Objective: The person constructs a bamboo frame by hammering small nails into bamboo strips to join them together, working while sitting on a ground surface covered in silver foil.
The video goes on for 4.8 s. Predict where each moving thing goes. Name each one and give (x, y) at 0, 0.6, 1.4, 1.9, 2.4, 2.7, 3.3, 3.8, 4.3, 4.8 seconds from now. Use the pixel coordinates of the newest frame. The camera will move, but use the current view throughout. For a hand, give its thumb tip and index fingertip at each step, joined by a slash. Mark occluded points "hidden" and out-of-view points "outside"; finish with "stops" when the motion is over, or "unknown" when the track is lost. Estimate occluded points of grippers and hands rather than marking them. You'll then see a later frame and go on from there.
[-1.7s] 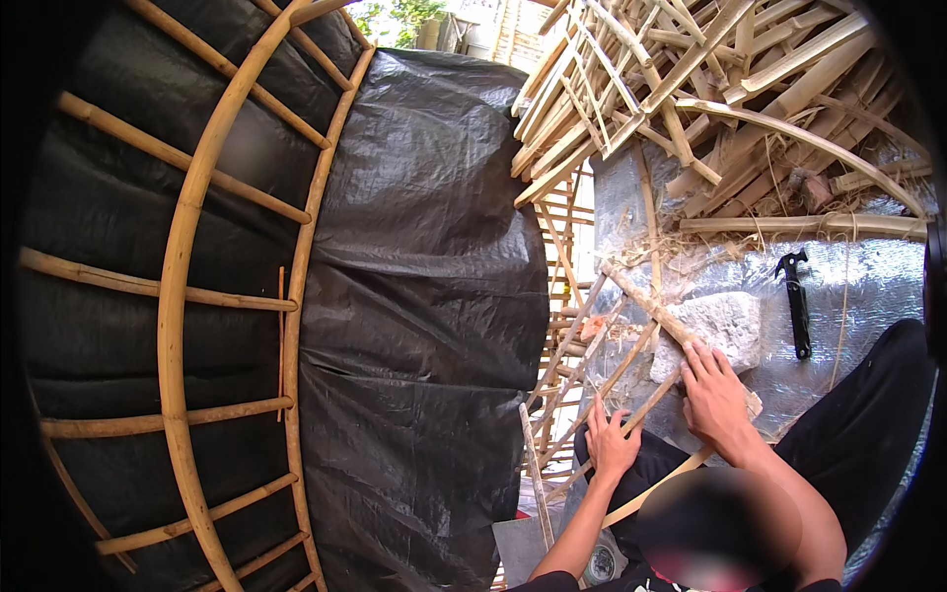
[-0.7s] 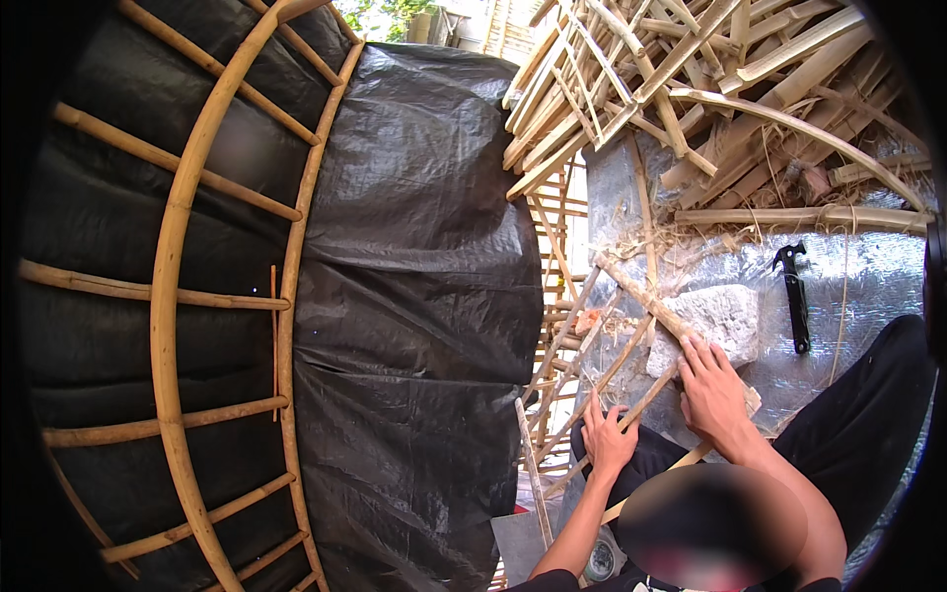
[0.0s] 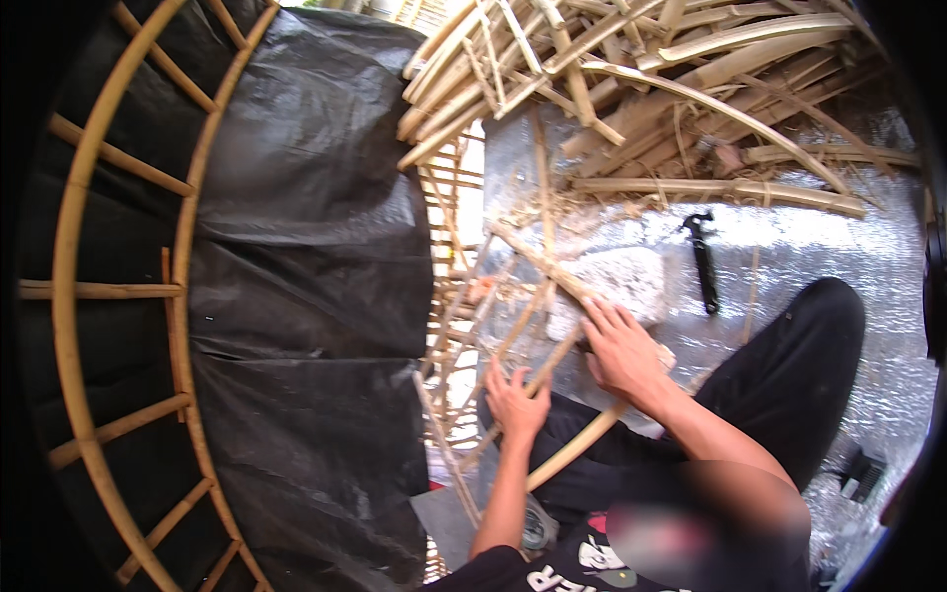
bamboo lattice frame: (506, 355) (530, 378) (524, 343) (538, 338) (538, 329) (547, 315) (548, 320) (534, 352) (537, 341) (533, 348)
black claw hammer: (703, 262) (710, 257) (721, 206) (754, 233) (747, 233) (746, 217) (741, 263) stops
left hand: (549, 381)/(524, 368) (561, 371)/(506, 333) (559, 343)/(498, 307) (589, 334)/(521, 297) (583, 339)/(521, 302) (582, 336)/(521, 302) (578, 336)/(519, 301) (587, 335)/(522, 303) stops
right hand: (598, 351)/(590, 318) (704, 271)/(726, 248) (725, 226)/(724, 233) (740, 217)/(744, 233) (730, 236)/(736, 248) (727, 246)/(744, 262) (839, 206)/(851, 206) (819, 222)/(841, 217) (826, 216)/(846, 212) (817, 215)/(838, 211)

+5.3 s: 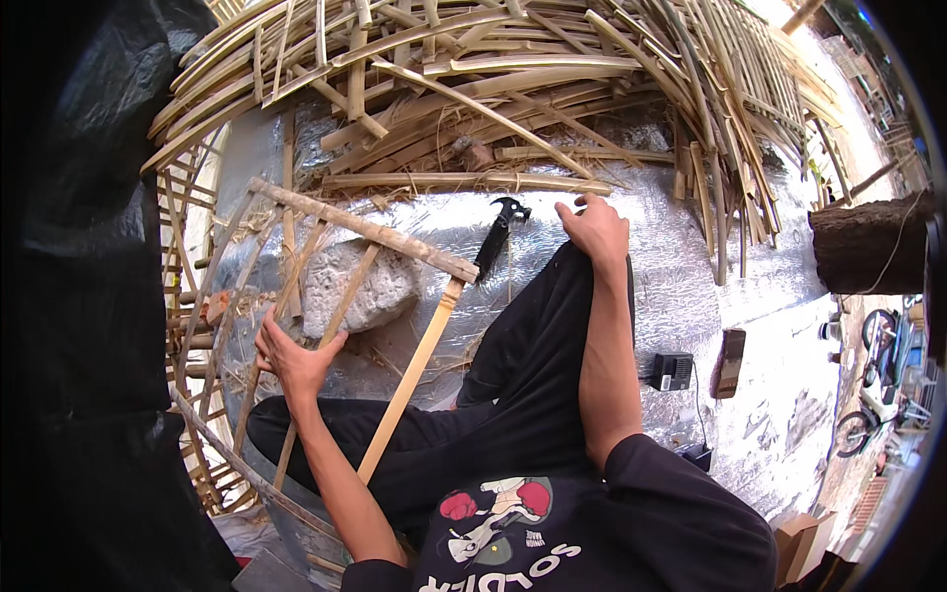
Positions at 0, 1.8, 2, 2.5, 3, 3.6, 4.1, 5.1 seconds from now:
bamboo lattice frame: (303, 314) (310, 312) (304, 319) (301, 324) (298, 330) (268, 360) (277, 345) (295, 329)
wide bamboo strip: (710, 166) (710, 166) (717, 151) (708, 143) (452, 137) (285, 340) (275, 345) (294, 359)
left hand: (338, 336)/(271, 307) (370, 311)/(305, 277) (336, 336)/(270, 307) unknown
right hand: (557, 208)/(581, 206) (770, 245)/(770, 236) (712, 246)/(721, 242) (687, 226)/(672, 223) (536, 269)/(523, 260) (373, 414)/(362, 380) (363, 407)/(355, 373) (355, 419)/(350, 399)

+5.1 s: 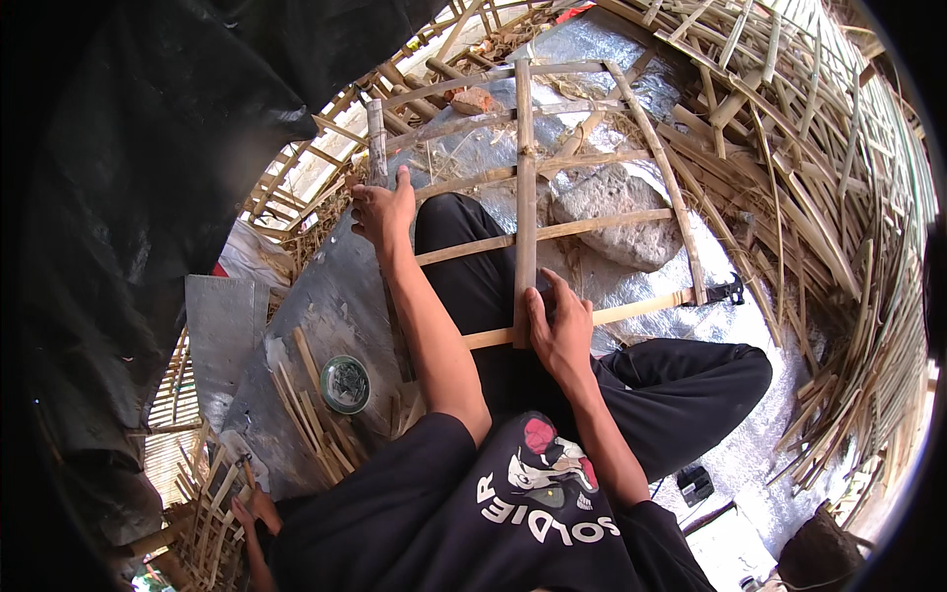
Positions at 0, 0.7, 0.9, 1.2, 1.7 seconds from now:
wide bamboo strip: (527, 200) (511, 190) (516, 180) (504, 173) (483, 166)
left hand: (390, 165)/(359, 183) (383, 168)/(385, 189) (382, 163)/(385, 185) (381, 149)/(388, 174) (395, 138)/(401, 157)
right hand: (533, 291)/(541, 273) (525, 305)/(530, 281) (534, 300)/(549, 274) (504, 305)/(524, 272) (494, 313)/(514, 284)

